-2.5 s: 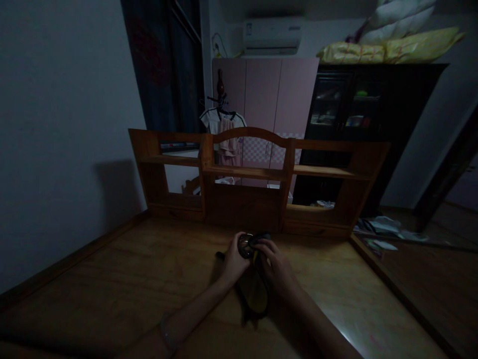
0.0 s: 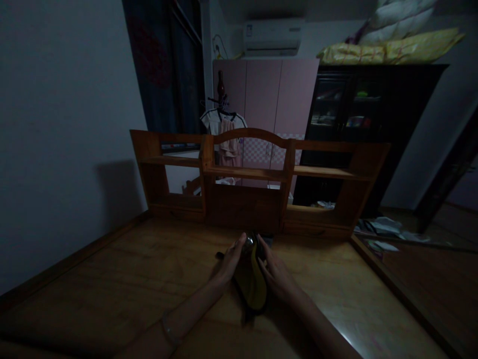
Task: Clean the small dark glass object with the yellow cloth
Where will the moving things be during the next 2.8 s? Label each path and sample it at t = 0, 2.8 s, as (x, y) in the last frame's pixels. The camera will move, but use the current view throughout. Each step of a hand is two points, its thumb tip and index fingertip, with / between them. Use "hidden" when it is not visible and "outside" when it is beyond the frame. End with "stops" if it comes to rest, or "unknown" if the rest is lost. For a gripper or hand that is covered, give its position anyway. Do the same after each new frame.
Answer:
small dark glass object: (248, 244) (243, 254)
right hand: (259, 260)/(262, 236) (251, 272)/(248, 242)

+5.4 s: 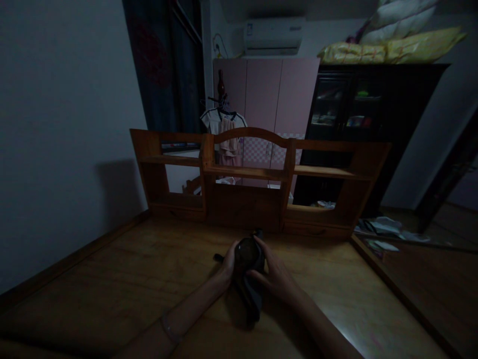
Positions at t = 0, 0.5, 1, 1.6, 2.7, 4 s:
yellow and grey cloth: (252, 282) (252, 282) (254, 269) (258, 274) (256, 273) (253, 275)
right hand: (251, 273)/(257, 238) (252, 272)/(260, 237) (266, 264)/(255, 240) (258, 266)/(262, 234) (262, 267)/(255, 237) (255, 267)/(248, 251)

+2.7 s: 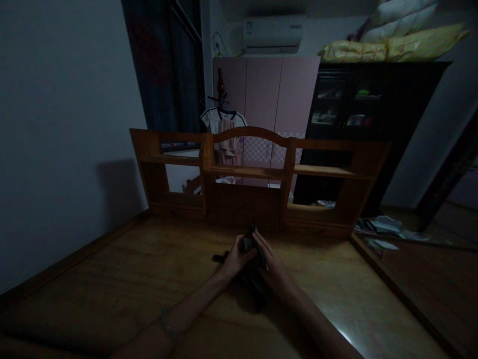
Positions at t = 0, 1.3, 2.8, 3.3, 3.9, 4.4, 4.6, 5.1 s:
small dark glass object: (247, 246) (242, 247) (243, 249) (245, 249) (244, 250) (241, 251) (237, 250) (233, 246)
left hand: (256, 249)/(251, 238) (239, 234)/(248, 239) (243, 236)/(252, 239) (243, 236)/(256, 240) (246, 237)/(256, 243) (240, 237)/(254, 241) (235, 237)/(249, 240) (231, 238)/(242, 238)
right hand: (263, 266)/(255, 236) (255, 266)/(248, 250) (251, 271)/(255, 237) unknown

